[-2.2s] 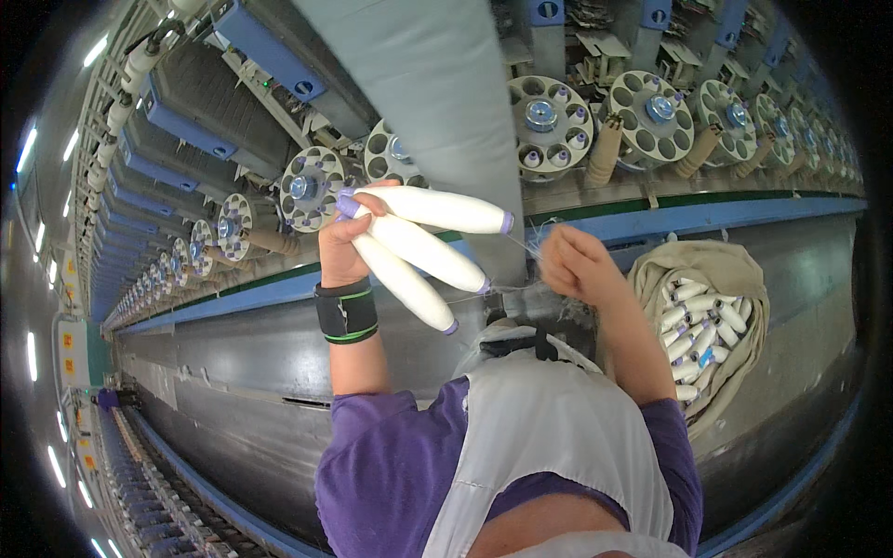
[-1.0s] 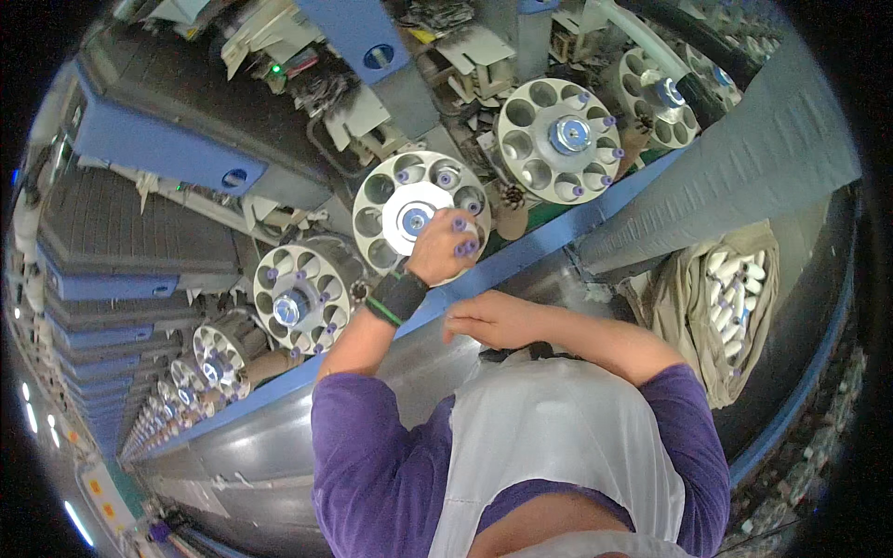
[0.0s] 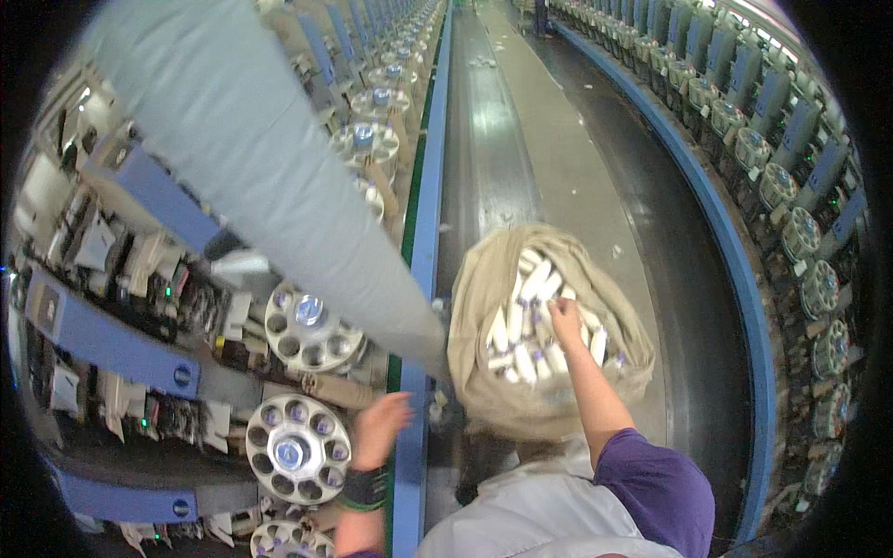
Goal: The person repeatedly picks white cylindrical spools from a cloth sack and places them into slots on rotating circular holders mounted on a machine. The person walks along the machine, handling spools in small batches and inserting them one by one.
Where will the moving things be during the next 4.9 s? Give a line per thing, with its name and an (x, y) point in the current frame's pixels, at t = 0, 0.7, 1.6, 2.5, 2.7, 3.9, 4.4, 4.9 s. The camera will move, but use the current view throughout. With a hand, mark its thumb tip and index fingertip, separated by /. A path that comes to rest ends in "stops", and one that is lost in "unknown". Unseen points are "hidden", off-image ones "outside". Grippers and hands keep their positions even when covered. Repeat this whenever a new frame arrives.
bunch of white yarn spools: hidden (525, 287) (362, 348) (353, 304) (321, 340) (302, 314) (312, 337) (329, 328)
left hand: (394, 411)/(401, 401) (511, 299)/(490, 284) (314, 349)/(319, 330) (294, 315)/(300, 298) (272, 356)/(274, 340) (261, 326)/(265, 311) (322, 337)/(314, 328) (231, 343)/(250, 334)
right hand: (542, 307)/(553, 304) (543, 271)/(563, 261) (392, 321)/(400, 328) (474, 314)/(471, 323) (585, 203)/(582, 204) (444, 169)/(439, 177) (360, 367)/(369, 377) (250, 311)/(254, 320)

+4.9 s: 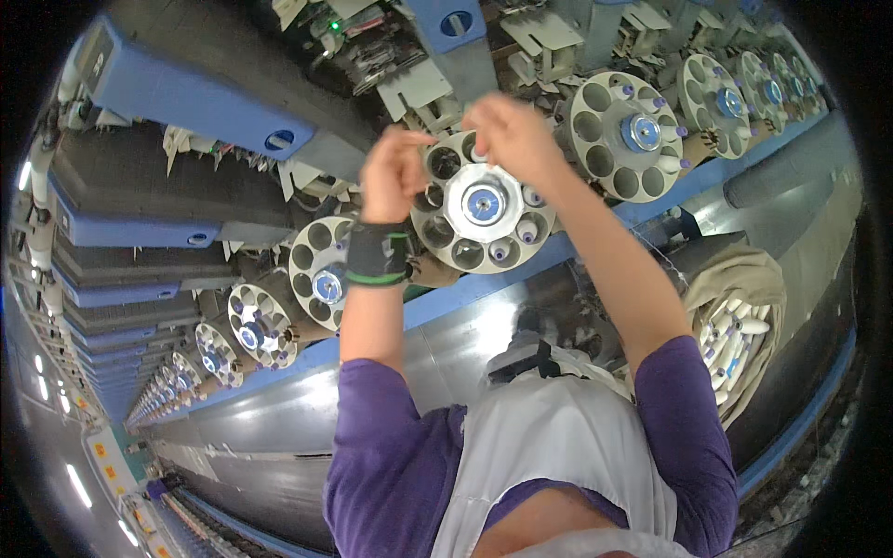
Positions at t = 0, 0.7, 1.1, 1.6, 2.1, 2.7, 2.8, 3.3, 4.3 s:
bunch of white yarn spools: hidden hidden hidden hidden (738, 319) (786, 272) (765, 267) (649, 232) (467, 236)
left hand: (411, 138)/(446, 148) (452, 191)/(455, 188) (541, 255)/(551, 257) (729, 231)/(730, 215) (745, 315)/(748, 296) (794, 239)/(789, 237) (773, 229)/(763, 215) (576, 172)/(585, 148) (371, 222)/(397, 202)
right hand: (473, 131)/(467, 140) (598, 237)/(602, 242) (595, 239)/(594, 230) (745, 342)/(746, 348) (725, 349)/(725, 352) (788, 252)/(779, 235) (769, 216)/(750, 204) (672, 264)/(641, 244) (798, 266)/(792, 260)

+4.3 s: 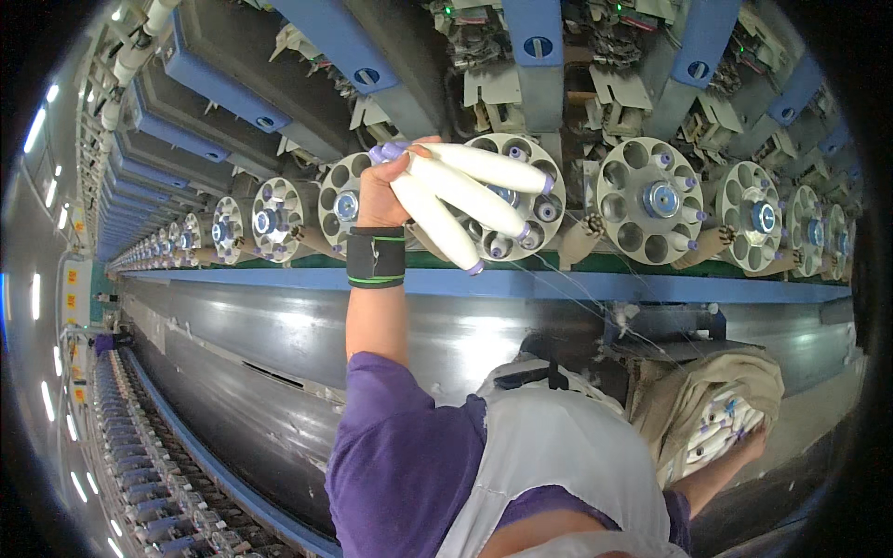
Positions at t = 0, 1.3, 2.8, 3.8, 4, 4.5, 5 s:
beige cloth sack of spools: (705, 416) (705, 416) (705, 416) (716, 424) (711, 422) (759, 420) (759, 420)
bunch of white yarn spools: (463, 195) (428, 180) (472, 188) hidden hidden hidden hidden
bunch of white yarn spools: hidden hidden hidden hidden hidden (709, 418) (765, 385)
left hand: (400, 154)/(426, 151) (366, 154)/(390, 142) (422, 128)/(459, 133) (598, 171)/(586, 173) (732, 358)/(729, 353) (754, 394)/(766, 365) (774, 398)/(782, 385)
right hand: (769, 403)/(767, 396) (558, 235)/(546, 240) (701, 125)/(677, 122) (701, 508)/(697, 512) (717, 471)/(713, 475) (699, 434)/(703, 431) (779, 393)/(777, 375)

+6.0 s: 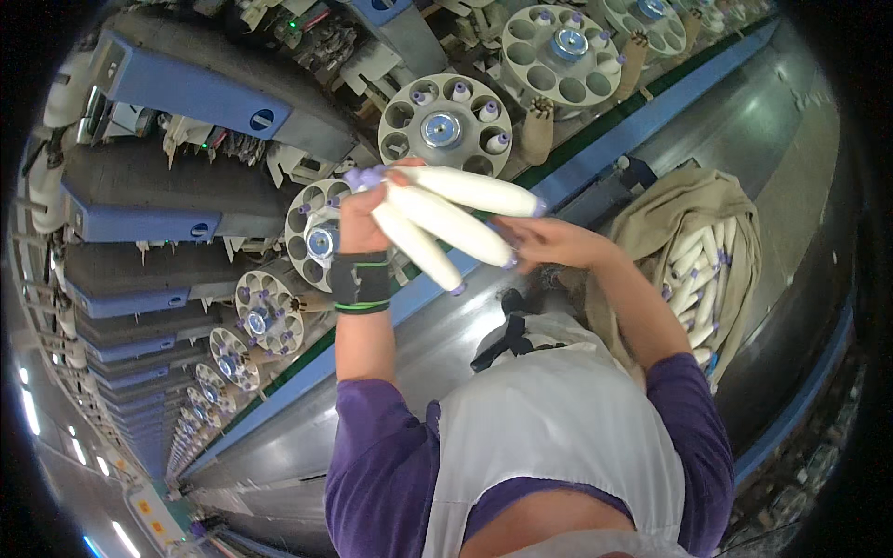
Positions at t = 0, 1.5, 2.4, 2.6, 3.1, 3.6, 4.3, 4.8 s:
bunch of white yarn spools: (444, 220) (313, 293) (358, 264) (356, 270) hidden hidden hidden hidden
bunch of white yarn spools: hidden hidden hidden hidden hidden hidden (719, 273) (731, 231)
left hand: (379, 186)/(408, 175) (306, 282)/(302, 298) (328, 247)/(342, 242) (316, 234)/(321, 230) (452, 229)/(441, 190) (543, 186)/(548, 174) (717, 277)/(705, 270) (744, 241)/(738, 234)
right hand: (515, 243)/(496, 229) (300, 211)/(305, 221) (290, 211)/(294, 223) (330, 223)/(331, 220) (487, 253)/(493, 265) (649, 256)/(650, 251) (724, 282)/(722, 281) (732, 229)/(744, 218)

